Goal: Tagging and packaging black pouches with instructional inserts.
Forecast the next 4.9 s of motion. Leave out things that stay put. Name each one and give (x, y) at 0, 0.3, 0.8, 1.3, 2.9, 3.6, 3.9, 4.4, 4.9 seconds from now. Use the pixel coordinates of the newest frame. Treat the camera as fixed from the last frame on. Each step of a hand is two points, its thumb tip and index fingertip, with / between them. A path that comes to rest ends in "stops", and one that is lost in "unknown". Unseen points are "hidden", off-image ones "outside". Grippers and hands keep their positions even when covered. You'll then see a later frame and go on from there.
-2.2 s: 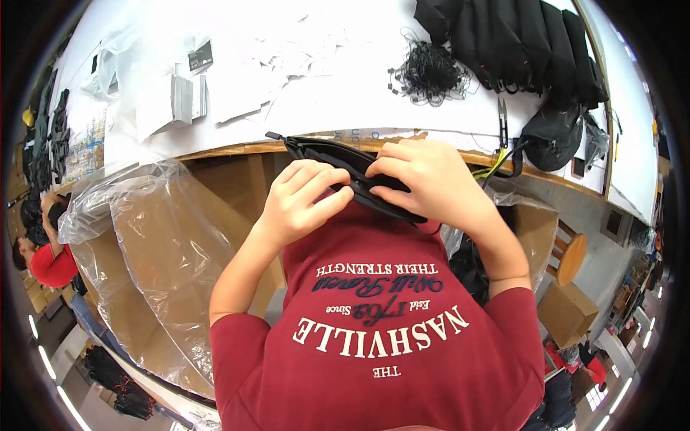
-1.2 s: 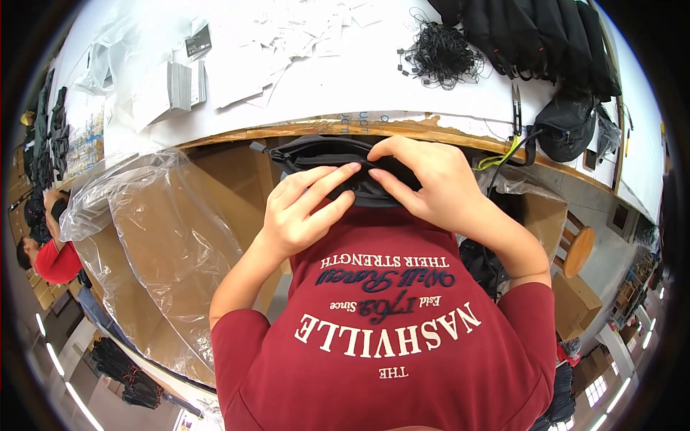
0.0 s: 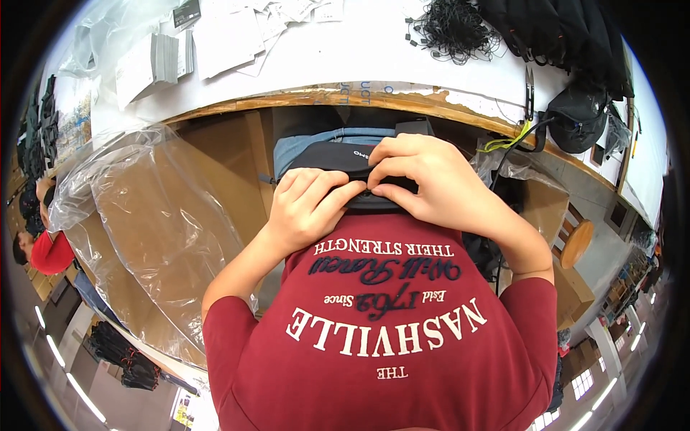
black zippered pouch: (350, 170) (350, 170) (363, 160) (348, 138) (358, 126) (359, 138) (365, 120) (347, 70) (316, 58)
dark gray hang tag with leaflet: hidden hidden (456, 184) (417, 149) (460, 45) (416, 60) (402, 66) (371, 79) hidden
left hand: (340, 198)/(353, 185) (342, 198)/(355, 186) (335, 184)/(344, 169) (322, 160)/(315, 142) (334, 159)/(325, 139) (303, 21)/(290, 10) (281, 10)/(275, 10) (289, 73)/(264, 34) (314, 73)/(317, 53)
right hand: (386, 190)/(385, 182) (388, 192)/(388, 186) (426, 147)/(400, 115) (416, 158)/(416, 132) (462, 55)/(467, 88) (400, 161)/(413, 147) (405, 152)/(416, 141) (408, 125)/(414, 107) (370, 120)/(379, 98)

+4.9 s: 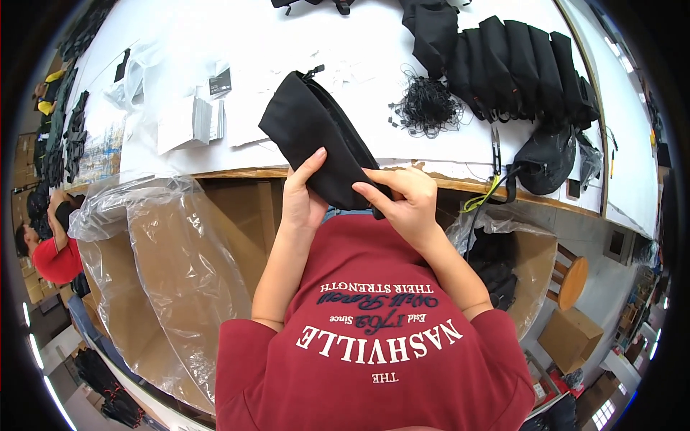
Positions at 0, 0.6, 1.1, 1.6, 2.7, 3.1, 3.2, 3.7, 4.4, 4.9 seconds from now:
black zippered pouch: (320, 140) (351, 173) (359, 192) (320, 152) (316, 138) (358, 156) (360, 176) (362, 190) (353, 233) (360, 238)
left hand: (319, 151)/(321, 135) (353, 179)/(352, 149) (344, 173)/(357, 152) (303, 78)/(315, 82) (286, 72)/(300, 70) (312, 162)/(306, 107) (320, 181)/(308, 136) (331, 202)/(325, 167) (329, 262)/(321, 235) (320, 241)/(310, 240)
right hand: (358, 188)/(365, 171) (399, 129)/(408, 111) (394, 151)/(397, 142) (356, 190)/(355, 184) (356, 199)/(354, 164) (420, 154)/(392, 142) (422, 169)/(392, 162) (400, 197)/(397, 164) (407, 247)/(401, 232) (402, 230)/(410, 228)

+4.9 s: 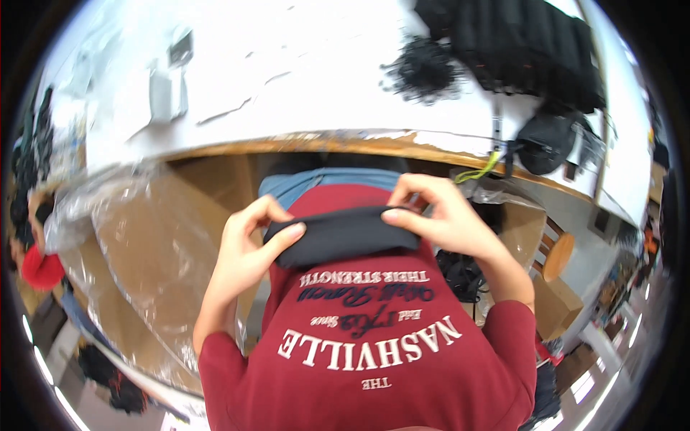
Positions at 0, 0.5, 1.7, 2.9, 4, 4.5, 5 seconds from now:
black zippered pouch: (343, 235) (591, 59) (578, 54) stops
dark gray hang tag with leaflet: hidden hidden hidden (213, 89) (308, 148) (340, 159) (395, 136)
thin black tag string: hidden hidden (459, 92) (492, 64) (323, 116) (344, 124) (397, 99)
left hand: (299, 230)/(287, 228) (297, 201)/(300, 195) (238, 109)/(217, 90) (221, 85)/(212, 77) (316, 136)/(312, 112) (339, 124)/(341, 123) (395, 94)/(393, 90)
right hand: (389, 216)/(397, 211) (610, 105)/(606, 105) (456, 96)/(462, 95) (506, 60)/(508, 62) (329, 122)/(336, 115) (348, 130)/(348, 131) (405, 103)/(399, 111)

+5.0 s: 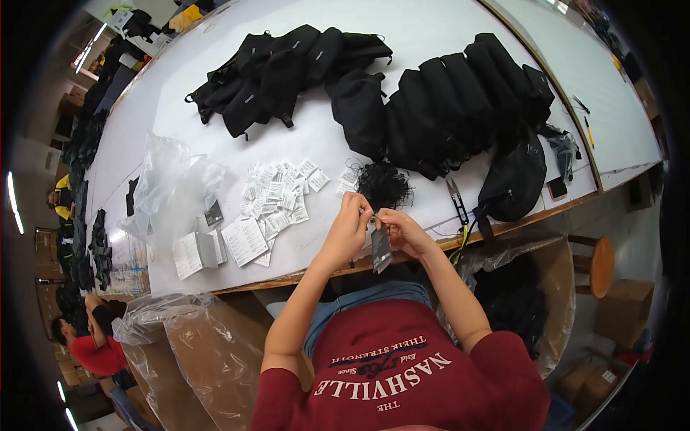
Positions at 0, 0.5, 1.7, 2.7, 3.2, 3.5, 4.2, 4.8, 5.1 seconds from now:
black zippered pouch: (360, 114) (362, 122) (282, 213) (269, 258) (269, 258) (269, 258) (269, 258) (269, 258) (307, 258)
small stack of black pouches: (351, 86) (358, 87) (283, 191) stops
dark gray hang tag with leaflet: (381, 248) (392, 246) (399, 244) (318, 280) (307, 296) (314, 304) (309, 307) (323, 307) (353, 281)
thin black tag string: (373, 218) (377, 218) (384, 216) (291, 281) (309, 289) (314, 296) (316, 293) (329, 297) (329, 313)
left hand: (369, 214)/(367, 212) (362, 100)/(335, 92) (311, 253)/(316, 240) (284, 289)/(279, 287) (307, 301)/(302, 299) (313, 302)/(306, 299) (314, 296)/(304, 296) (320, 303)/(309, 302) (339, 323)/(329, 322)
right hand: (379, 219)/(379, 226) (382, 219)/(384, 224) (386, 212)/(389, 219) (320, 272)/(320, 262) (318, 286)/(316, 281) (315, 290)/(320, 292) (317, 282)/(327, 292) (337, 265)/(343, 287) (343, 259)/(339, 272)

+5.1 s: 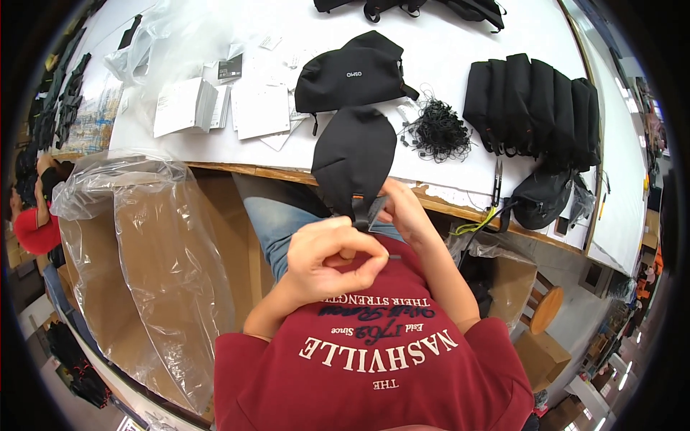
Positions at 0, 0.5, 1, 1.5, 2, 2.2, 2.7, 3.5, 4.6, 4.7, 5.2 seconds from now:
black zippered pouch: (354, 159) (372, 200) (375, 223) (366, 228) (322, 238) (322, 239) (311, 232) (327, 237) (354, 220) (353, 220) (351, 194)
dark gray hang tag with leaflet: (376, 208) (405, 238) (439, 276) (410, 244) (387, 220) (398, 220) (436, 208) (417, 147) hidden hidden hidden
small white desiccant packet: hidden hidden hidden hidden hidden hidden hidden hidden hidden (286, 76) (356, 154)
left hand: (379, 255)/(377, 251) (347, 208)/(368, 194) (340, 227)/(360, 219) (338, 256)/(350, 248) (309, 259)/(300, 250) (316, 258)/(313, 246) (298, 243)/(287, 238) (322, 267)/(312, 256) (307, 100)/(304, 95) (295, 77)/(287, 67) (337, 151)/(337, 136)
right hand: (376, 179)/(363, 191) (384, 201)/(382, 199) (388, 215)/(401, 213) (378, 198)/(394, 196) (379, 240)/(371, 202) (402, 228)/(403, 213) (436, 224)/(435, 208) (424, 139)/(413, 136) (380, 238)/(386, 225) (382, 238)/(384, 225) (390, 217)/(386, 202)

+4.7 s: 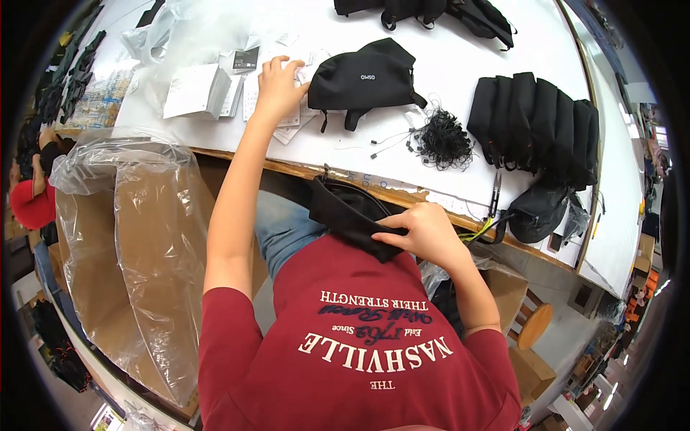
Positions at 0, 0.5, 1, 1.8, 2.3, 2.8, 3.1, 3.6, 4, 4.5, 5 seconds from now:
black zippered pouch: (356, 215) (357, 191) (338, 158) (367, 204) (363, 211) (330, 156) (336, 150) (383, 200) (376, 195) (378, 205) (392, 206)
small white desiccant packet: (301, 73) (366, 152) hidden hidden hidden hidden hidden hidden hidden hidden hidden
left hand: (309, 75)/(303, 65) (347, 147)/(349, 133) (326, 164)/(330, 147) (372, 196)/(375, 175) (381, 156)/(387, 150) (332, 81)/(341, 80) (325, 75)/(334, 75) (346, 204)/(346, 145) (350, 184)/(342, 148) (333, 207)/(328, 193) (329, 197)/(339, 184)
right hand: (380, 239)/(383, 226) (390, 217)/(388, 203) (379, 197)/(385, 183) (412, 168)/(415, 165) (401, 174)/(401, 169) (360, 237)/(359, 230) (376, 219)/(376, 192) (432, 188)/(411, 170) (418, 214)/(432, 163) (429, 232)/(439, 213) (418, 234)/(425, 214)

